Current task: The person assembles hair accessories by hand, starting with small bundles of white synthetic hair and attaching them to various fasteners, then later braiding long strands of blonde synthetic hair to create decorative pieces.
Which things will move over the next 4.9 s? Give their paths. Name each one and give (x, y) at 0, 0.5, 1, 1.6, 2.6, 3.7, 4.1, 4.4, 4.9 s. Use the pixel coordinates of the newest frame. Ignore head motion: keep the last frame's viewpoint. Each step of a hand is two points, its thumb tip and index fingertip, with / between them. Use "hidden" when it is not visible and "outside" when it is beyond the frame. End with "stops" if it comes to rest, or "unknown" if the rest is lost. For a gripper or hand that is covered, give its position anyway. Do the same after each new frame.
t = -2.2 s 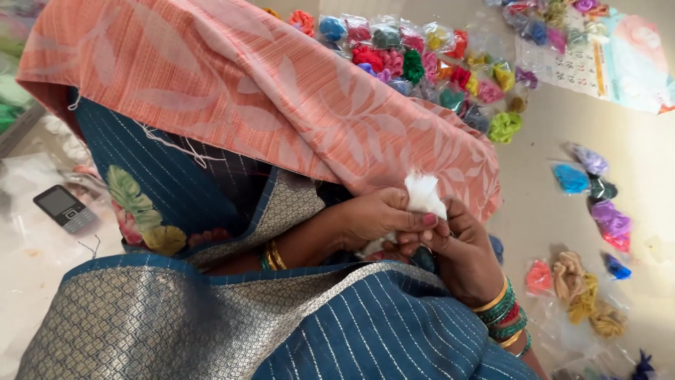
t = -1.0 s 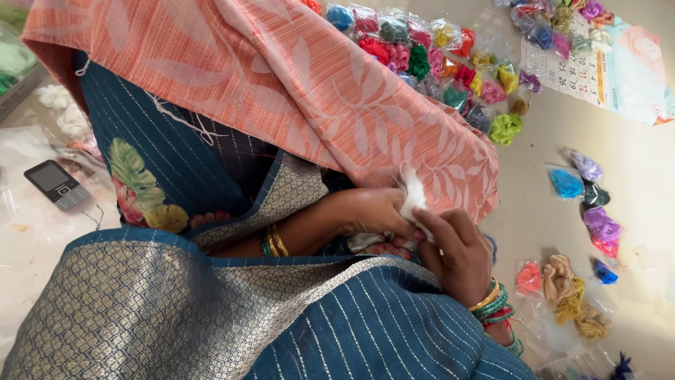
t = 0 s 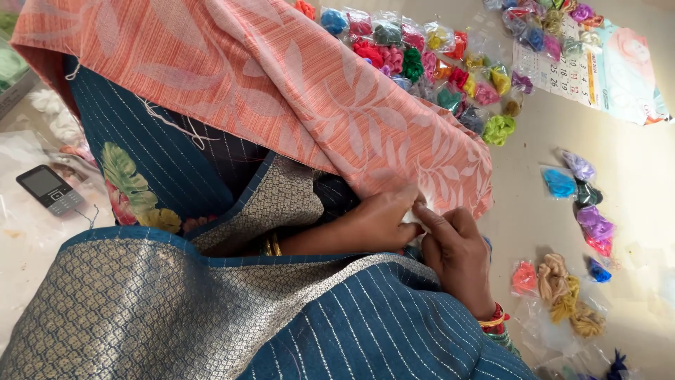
white fiber bundle: (416, 213) (427, 218) (421, 213) (432, 214) (383, 183) (395, 179) (394, 181) (406, 193) (398, 200)
small clear plastic bag: hidden hidden hidden hidden hidden (479, 335) (475, 342) (535, 266) (463, 210)
left hand: (418, 225)/(417, 193) (427, 216)/(436, 219) (423, 200)/(435, 211) (428, 216)/(419, 199) (368, 133)/(391, 158) (419, 184)/(414, 163) (419, 182)/(415, 153) (413, 195)/(425, 190) (424, 209)/(427, 211)
right hand: (429, 235)/(418, 205) (449, 217)/(456, 200) (446, 225)/(448, 207) (459, 228)/(457, 215) (438, 238)/(434, 221) (493, 333)/(499, 330) (500, 341)/(502, 338) (574, 266)/(571, 255) (507, 208)/(513, 197)

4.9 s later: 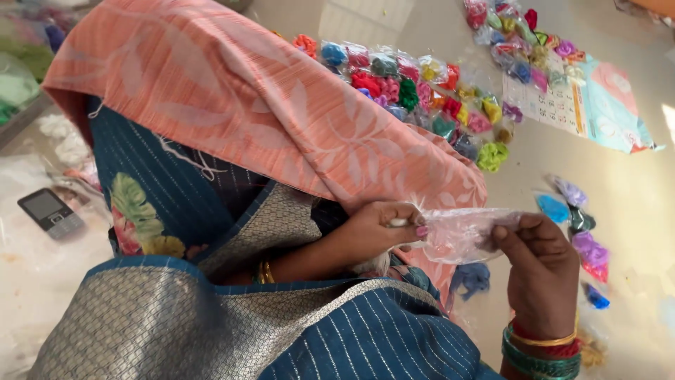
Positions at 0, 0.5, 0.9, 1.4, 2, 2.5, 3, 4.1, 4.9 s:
white fiber bundle: (399, 224) (415, 226) (454, 236) (445, 247) (433, 262) (442, 239) (417, 236) (415, 248) (419, 230)
small clear plastic bag: (462, 234) (436, 162) (437, 187) (426, 213) (417, 229) (427, 231) (417, 238) (430, 250) (430, 234)
left hand: (425, 233)/(427, 235) (401, 195)/(416, 193) (400, 198)/(410, 196) (418, 231)/(418, 219) (412, 228)/(413, 217) (418, 234)/(410, 235) (413, 222)/(405, 224) (419, 270)/(433, 203) (428, 253)/(424, 212)
right hand: (504, 233)/(510, 222) (392, 255)/(406, 214) (447, 251)/(470, 223) (445, 269)/(466, 233) (429, 279)/(421, 240) (429, 256)/(443, 223) (433, 261)/(423, 237) (435, 281)/(421, 270) (456, 249)/(459, 236)

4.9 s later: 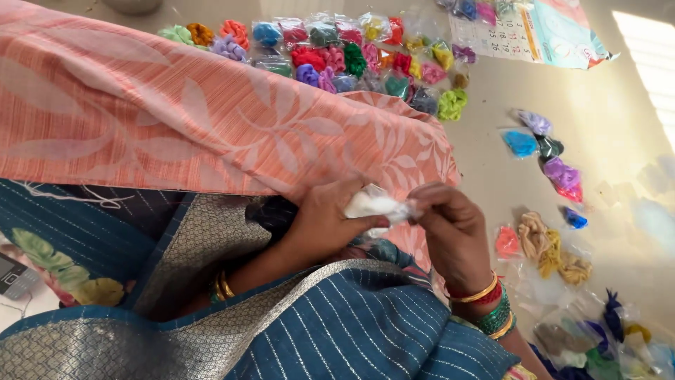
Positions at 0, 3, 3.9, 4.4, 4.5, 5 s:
white fiber bundle: (371, 207) (466, 104) stops
small clear plastic bag: (382, 208) (465, 101) stops
blonde fiber bundle: (533, 235) (487, 194) (388, 205) (370, 210) stops
right hand: (413, 216)/(413, 202) (520, 190)/(531, 162) (394, 223)/(394, 206) (399, 221)/(393, 201) (391, 222)/(384, 197) (386, 227)/(393, 213)

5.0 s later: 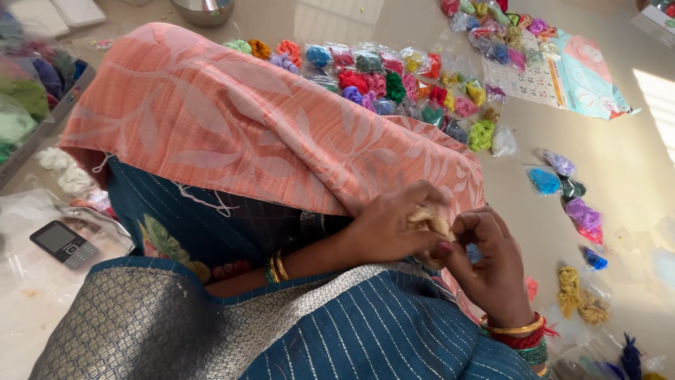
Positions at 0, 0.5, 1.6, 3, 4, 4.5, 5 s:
blonde fiber bundle: (432, 230) (437, 234) (440, 234) (433, 223) (456, 213) (519, 232) (428, 230)
left hand: (446, 245)/(440, 211) (434, 234)/(431, 217) (429, 232)/(445, 216) (425, 216)/(417, 206) (421, 193)/(424, 192) (436, 258)/(447, 219) (431, 252)/(438, 188)
right hand: (450, 243)/(459, 230) (445, 241)/(455, 228) (450, 244)/(455, 228) (447, 226)/(453, 216) (507, 223)/(501, 214) (651, 250)/(634, 246) (486, 225)/(486, 199)

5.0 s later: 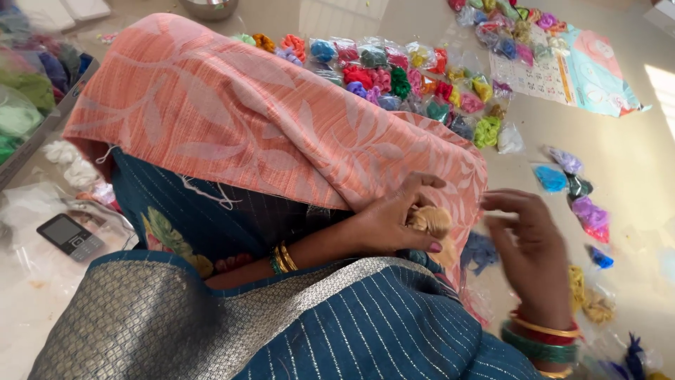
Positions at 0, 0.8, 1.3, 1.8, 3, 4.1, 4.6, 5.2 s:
blonde fiber bundle: (432, 228) (440, 223) (444, 225) (448, 220) (453, 242) (446, 235) (436, 217) (446, 211)
left hand: (436, 250)/(443, 185) (444, 238)/(441, 209) (440, 229)/(429, 207) (440, 239)/(450, 227) (438, 215)/(435, 205) (434, 216)/(427, 207) (424, 194)/(415, 193) (418, 183)/(415, 181)
right hand: (492, 223)/(493, 197) (452, 228)/(461, 217) (462, 226)/(463, 212) (457, 222)/(462, 207) (474, 233)/(464, 212) (466, 231)/(462, 218) (462, 223)/(464, 200) (477, 217)/(473, 213)

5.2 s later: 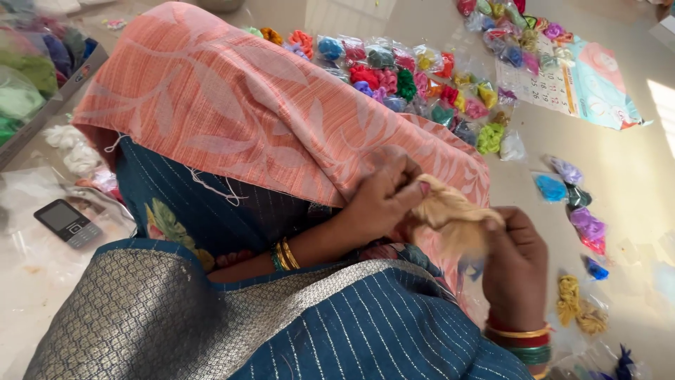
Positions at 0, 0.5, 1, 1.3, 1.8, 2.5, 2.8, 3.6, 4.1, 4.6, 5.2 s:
blonde fiber bundle: (451, 215) (477, 218) (463, 216) (411, 207) (433, 201) (431, 211) (436, 193) (438, 196) (427, 238) (436, 197) (422, 246)
left hand: (424, 186)/(421, 184) (436, 204)/(428, 161) (411, 162)/(406, 172) (433, 195)/(421, 219) (411, 185)/(417, 189) (434, 237)/(441, 228) (424, 203)/(424, 205) (421, 199)/(426, 196) (440, 244)/(450, 234) (425, 199)/(427, 179) (447, 253)/(450, 233)
right hand: (482, 223)/(478, 219) (584, 247)/(579, 218) (580, 253)/(594, 239) (460, 238)/(503, 178) (533, 256)/(536, 228) (476, 243)/(467, 217) (528, 279)/(528, 264) (521, 238)/(517, 220) (457, 260)/(480, 188) (524, 253)/(517, 235) (431, 251)/(444, 188)

